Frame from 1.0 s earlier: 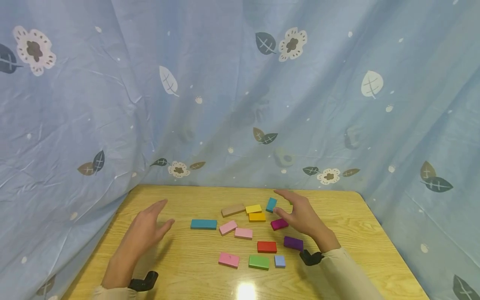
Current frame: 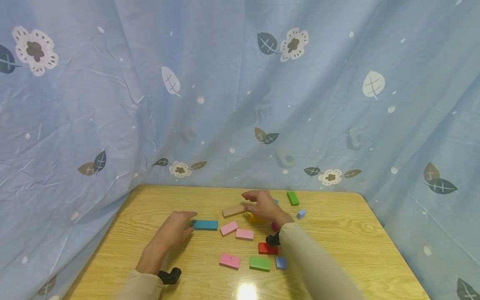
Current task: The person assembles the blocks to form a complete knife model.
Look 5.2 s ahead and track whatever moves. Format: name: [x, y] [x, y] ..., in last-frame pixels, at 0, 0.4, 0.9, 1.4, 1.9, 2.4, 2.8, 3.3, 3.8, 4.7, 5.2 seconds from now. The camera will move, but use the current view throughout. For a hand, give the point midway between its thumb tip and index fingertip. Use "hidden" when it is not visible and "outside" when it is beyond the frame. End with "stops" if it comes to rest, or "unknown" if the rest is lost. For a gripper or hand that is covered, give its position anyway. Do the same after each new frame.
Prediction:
long natural wood block: [234, 211] [234, 211] [232, 212] [231, 225] [233, 228] [231, 227] stops
light pink block: [245, 234] [245, 234] [245, 234] [245, 240] [248, 244] stops
light pink block: [229, 228] [229, 228] [229, 228] [228, 234] [229, 239] stops
right hand: [244, 202] [241, 208] [239, 211] [239, 229] [242, 231] [239, 229] [237, 228] [237, 229] [247, 219] [266, 220] [263, 225]

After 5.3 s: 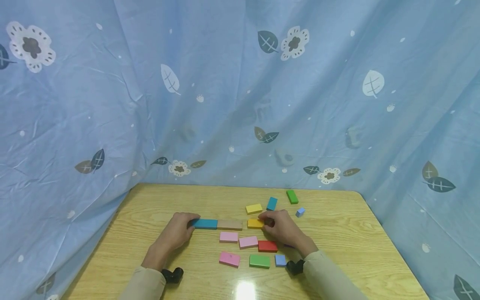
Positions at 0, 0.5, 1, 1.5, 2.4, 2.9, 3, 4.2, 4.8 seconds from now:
magenta block: hidden hidden hidden hidden [280, 223] [281, 223] [281, 223] [270, 226] [269, 226]
right hand: [261, 225] [257, 227] [257, 227] [256, 227] [283, 220] [286, 224] [286, 224] [275, 227] [274, 227]

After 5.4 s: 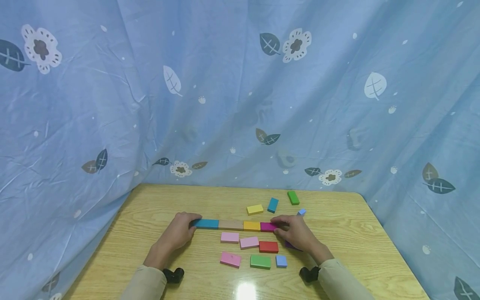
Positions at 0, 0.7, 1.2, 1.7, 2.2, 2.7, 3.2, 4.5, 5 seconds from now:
purple block: [289, 244] [289, 244] [289, 244] [296, 243] [296, 243] [296, 236] [293, 226] [286, 227] [286, 227]
right hand: [273, 228] [288, 225] [305, 240] [303, 243] [303, 244] [306, 237] [301, 226] [293, 227] [293, 227]

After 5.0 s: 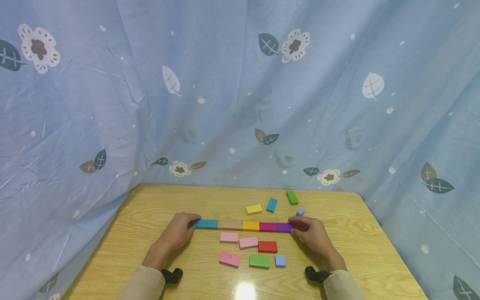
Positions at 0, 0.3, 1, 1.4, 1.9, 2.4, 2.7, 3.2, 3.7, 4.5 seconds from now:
right hand: [292, 227] [293, 226] [260, 237] [252, 243] [255, 239] [256, 236] [258, 239] [259, 241] [255, 240] [252, 237]

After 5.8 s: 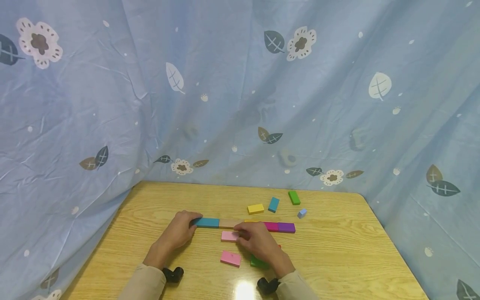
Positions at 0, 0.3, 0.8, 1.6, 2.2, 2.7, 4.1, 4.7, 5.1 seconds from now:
red block: [268, 250] [268, 250] [268, 250] [268, 250] [268, 250] [268, 250] [268, 250] [272, 249] [265, 241]
right hand: [235, 238] [234, 239] [236, 234] [239, 234] [238, 235] [244, 234] [282, 250] [279, 249] [272, 242]

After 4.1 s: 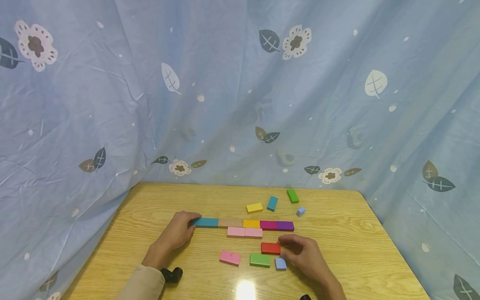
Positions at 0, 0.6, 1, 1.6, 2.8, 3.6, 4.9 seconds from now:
red block: [271, 248] [271, 248] [264, 239] [255, 241] stops
right hand: [280, 249] [278, 248] [271, 241] [261, 242] [257, 243] [255, 243] [235, 258]

